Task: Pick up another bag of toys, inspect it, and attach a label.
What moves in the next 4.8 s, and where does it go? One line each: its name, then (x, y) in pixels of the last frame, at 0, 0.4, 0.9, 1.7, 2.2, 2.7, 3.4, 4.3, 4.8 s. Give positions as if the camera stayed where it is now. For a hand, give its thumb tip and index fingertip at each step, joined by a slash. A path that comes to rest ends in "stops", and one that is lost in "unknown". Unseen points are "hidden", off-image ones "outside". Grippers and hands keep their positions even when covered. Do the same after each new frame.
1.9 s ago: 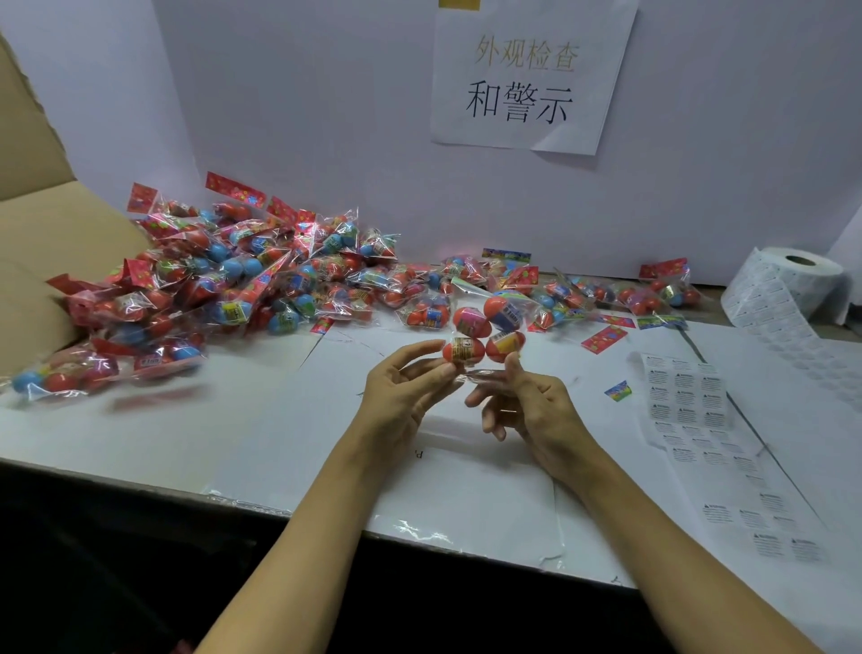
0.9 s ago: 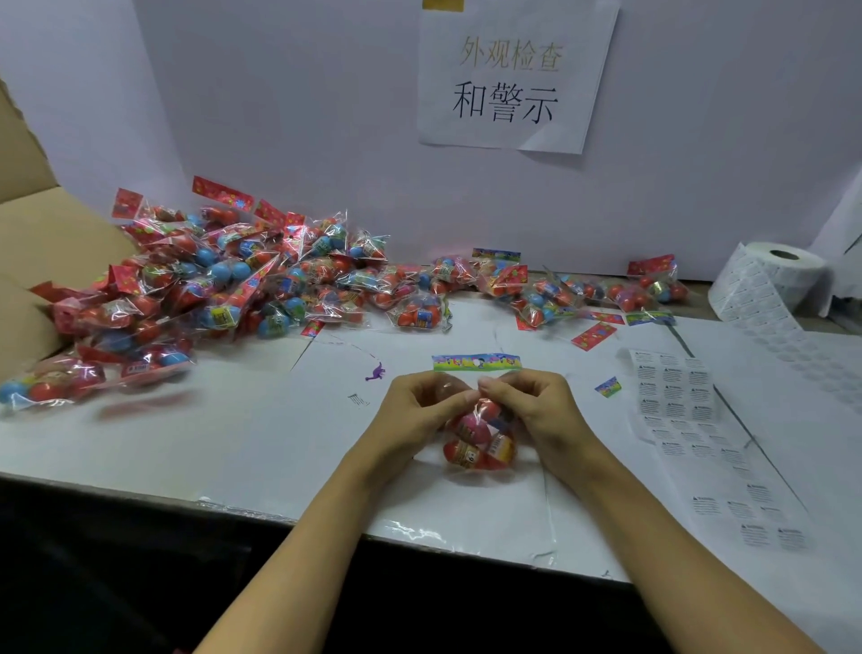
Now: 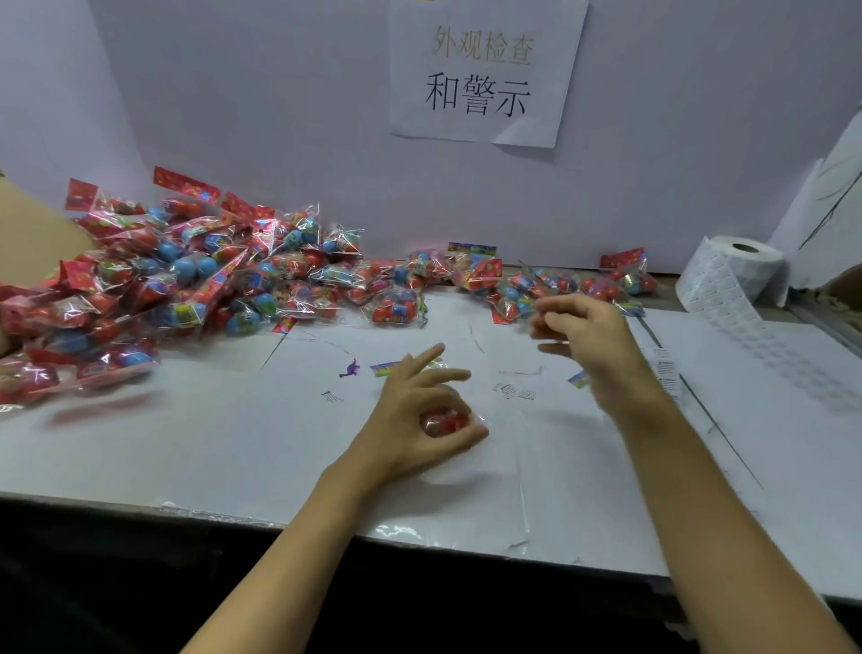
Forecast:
clear bag of toy eggs: (438, 409) (440, 386) (433, 379) stops
strip of white labels: (694, 445) (655, 436) (621, 444) (629, 453) (607, 470) (604, 483) (603, 487) (604, 488) (600, 473)
small white label: hidden hidden hidden hidden hidden hidden hidden (578, 468) (605, 423)
left hand: (481, 429)/(471, 416) (466, 413)/(462, 404) (508, 466)/(488, 446) (596, 456)/(564, 445) (571, 450)/(569, 430) (558, 465)/(543, 392) (564, 471)/(539, 366) (574, 478)/(546, 366) (557, 468)/(575, 398)
right hand: (548, 318)/(533, 309) (622, 451)/(622, 436) (590, 402)/(602, 387) (601, 372)/(655, 395) (574, 447)/(576, 438) (569, 464)/(573, 458) (574, 471)/(579, 465) (582, 474)/(587, 469) (612, 416)/(619, 430)

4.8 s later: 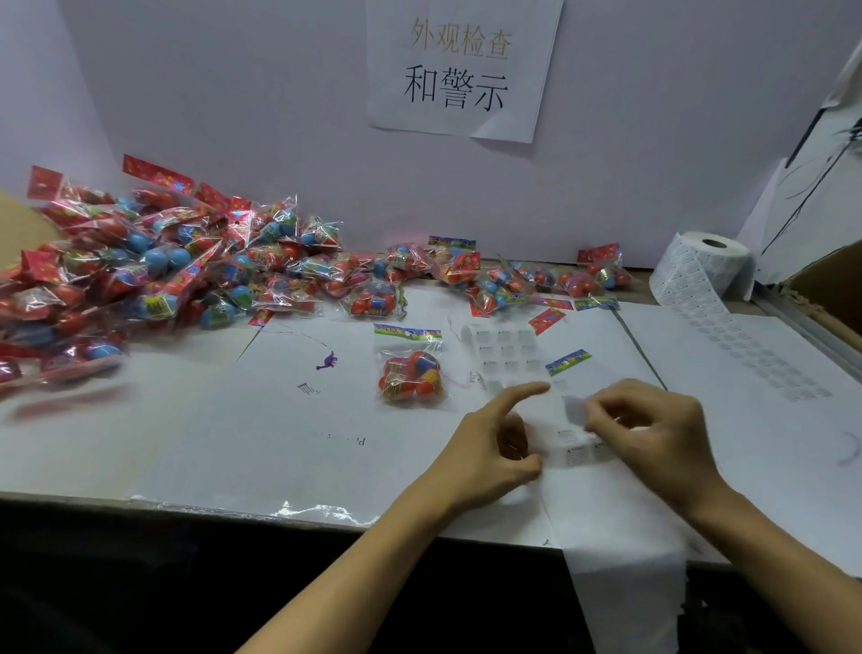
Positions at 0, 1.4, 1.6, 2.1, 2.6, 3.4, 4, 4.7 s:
clear bag of toy eggs: (409, 369) (415, 370) (419, 369) (425, 377) (442, 371) (409, 331) stops
strip of white labels: (568, 458) (565, 413) stops
small white label: (575, 410) (445, 309) (471, 296) (485, 306) (508, 305) (437, 336) (428, 353) (428, 355)
left hand: (529, 455)/(547, 387) (389, 337)/(359, 351) (409, 346)/(391, 347) (416, 366)/(413, 351) (451, 386)/(417, 321) (424, 363)/(418, 332) (420, 361)/(419, 329) (418, 348)/(416, 332)
right hand: (582, 404)/(587, 417) (431, 333)/(438, 311) (429, 343)/(461, 306) (425, 343)/(472, 315) (449, 334)/(495, 308) (450, 340)/(445, 351) (439, 353)/(440, 361) (430, 342)/(436, 361)

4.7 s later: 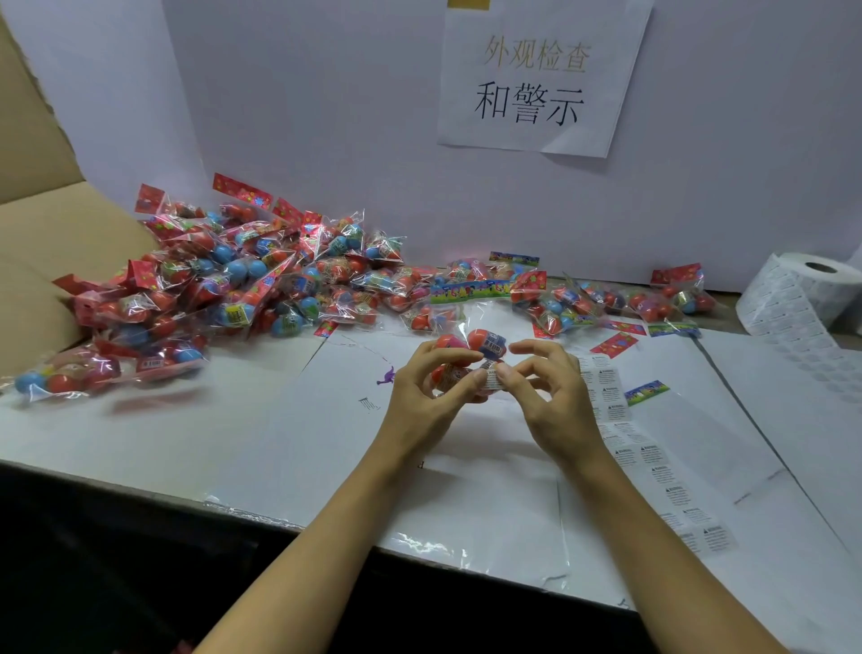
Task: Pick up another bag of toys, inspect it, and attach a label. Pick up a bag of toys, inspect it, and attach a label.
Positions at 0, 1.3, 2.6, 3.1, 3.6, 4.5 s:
clear bag of toy eggs: (467, 349) (469, 346) (516, 397) (614, 457) hidden hidden
small white label: (493, 379) (492, 374) (532, 434) (638, 494) hidden hidden
left hand: (483, 371)/(482, 354) (480, 369)/(475, 353) (502, 383)/(494, 357) (559, 455)/(561, 409) (559, 483)/(567, 425) (434, 368)/(444, 356)
right hand: (496, 365)/(502, 386) (507, 359)/(520, 337) (517, 369)/(515, 373) (624, 438)/(628, 438) outside (469, 379)/(468, 368)

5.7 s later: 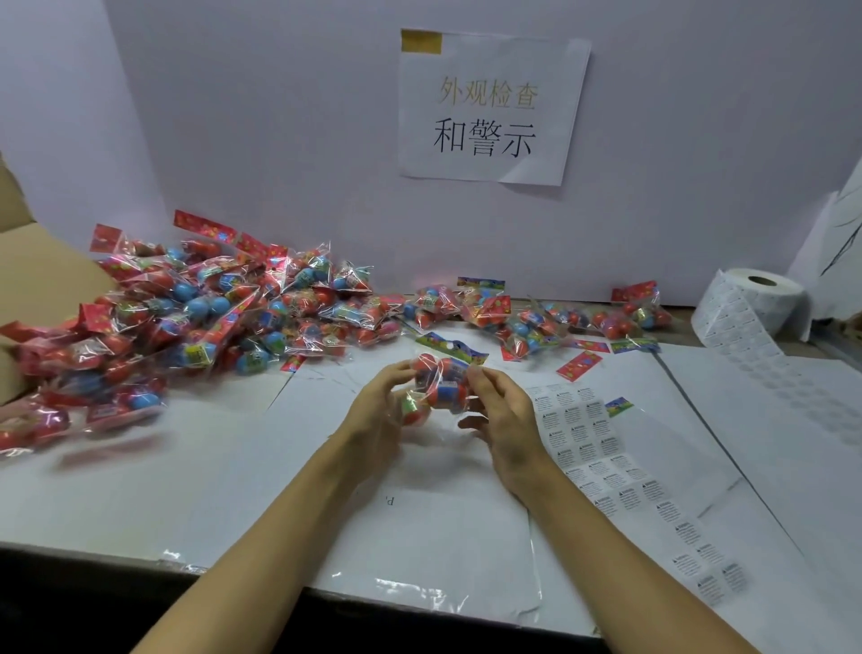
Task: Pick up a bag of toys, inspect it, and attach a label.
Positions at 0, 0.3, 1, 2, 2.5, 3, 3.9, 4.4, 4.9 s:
clear bag of toy eggs: (436, 384) (451, 410) (449, 430) (463, 408) (443, 389) (446, 387) (461, 389) (440, 363) (440, 362)
left hand: (415, 371)/(437, 371) (447, 381)/(452, 404) (439, 395)/(450, 407) (450, 406)/(451, 402) (431, 387)/(432, 384) (426, 387)/(413, 377) (444, 392)/(448, 401) (441, 394)/(449, 401) (431, 383)/(444, 391)
right hand: (468, 365)/(459, 375) (465, 373)/(458, 379) (455, 384)/(453, 402) (474, 370)/(469, 382) (464, 385)/(479, 389) (445, 399)/(449, 387) (482, 361)/(458, 384) (449, 382)/(439, 398) (459, 377)/(452, 405)

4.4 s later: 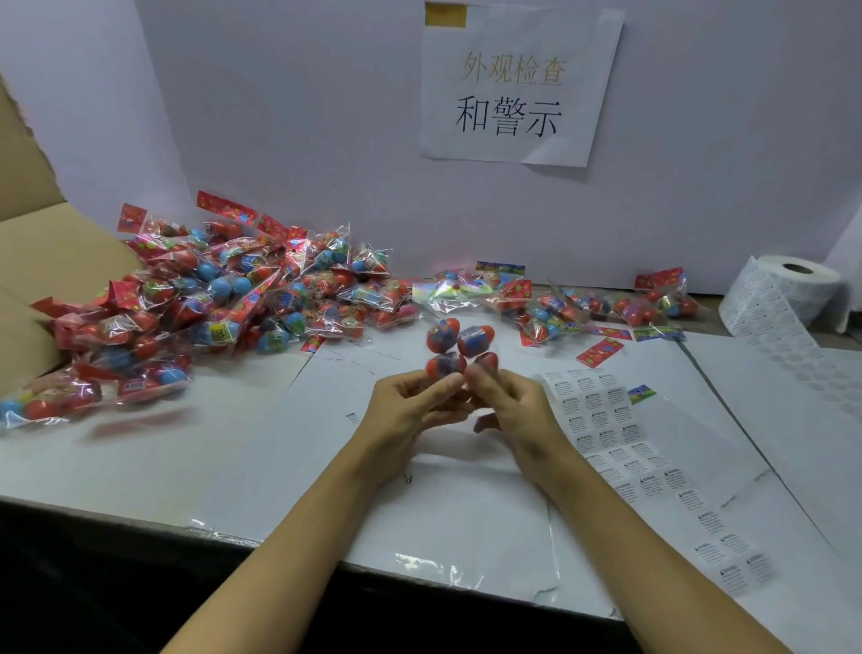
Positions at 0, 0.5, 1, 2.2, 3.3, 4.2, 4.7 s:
clear bag of toy eggs: (461, 345) (461, 343) (465, 351) (461, 338) (480, 363) (461, 420) (460, 418)
left hand: (461, 375)/(469, 383) (451, 364)/(465, 373) (442, 363)/(464, 376) (454, 382)/(451, 362) (456, 372)/(467, 382) (457, 387)/(454, 360) (450, 376)/(434, 343)
right hand: (470, 364)/(458, 380) (479, 359)/(471, 387) (514, 341)/(470, 384) (470, 374)/(464, 377) (497, 354)/(487, 358) (468, 386)/(465, 393) (469, 377)/(476, 385)

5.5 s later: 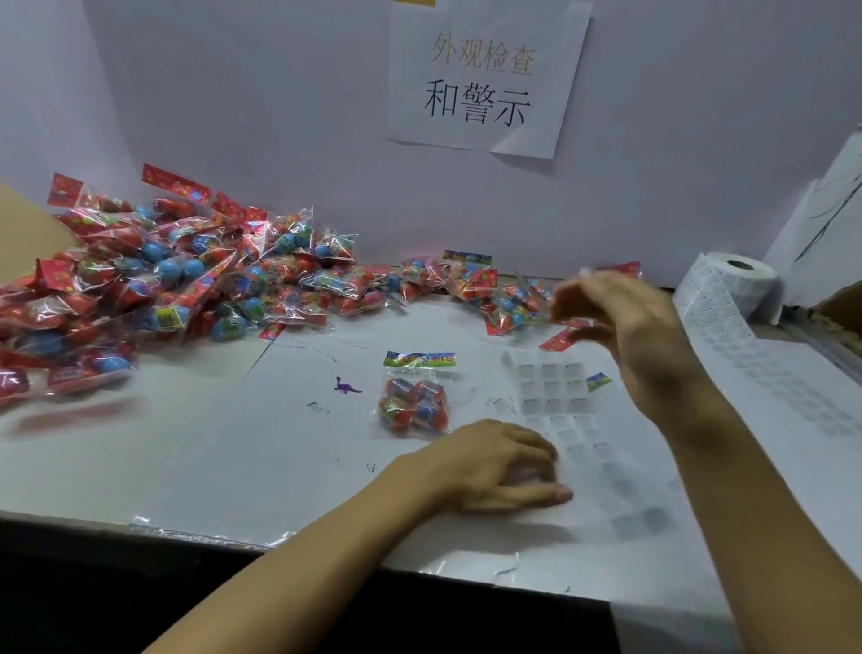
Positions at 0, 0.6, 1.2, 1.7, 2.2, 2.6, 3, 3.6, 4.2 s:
clear bag of toy eggs: (414, 399) (414, 399) (414, 399) (414, 399) (414, 399) (414, 399) (414, 399) (414, 399) (397, 391)
strip of white labels: (586, 452) (527, 420) (563, 437) (542, 463) (538, 475) (541, 473) (551, 446) (507, 420) (507, 420)
small white label: hidden hidden hidden hidden (542, 452) (573, 437) (576, 388) (463, 373) (473, 308)
left hand: (560, 485)/(545, 474) (522, 449)/(510, 377) (555, 424)/(534, 426) (542, 454)/(527, 412) (541, 467)/(529, 419) (538, 473)/(495, 381) (560, 422)/(549, 431) (443, 362)/(461, 391) (386, 359)/(369, 373)
right hand: (580, 274)/(554, 295) (541, 413)/(555, 385) (588, 386)/(615, 368) (552, 443)/(552, 426) (543, 464)/(544, 456) (588, 432)/(595, 439) (584, 385)/(590, 391) (472, 368)/(473, 368) (433, 349)/(469, 313)

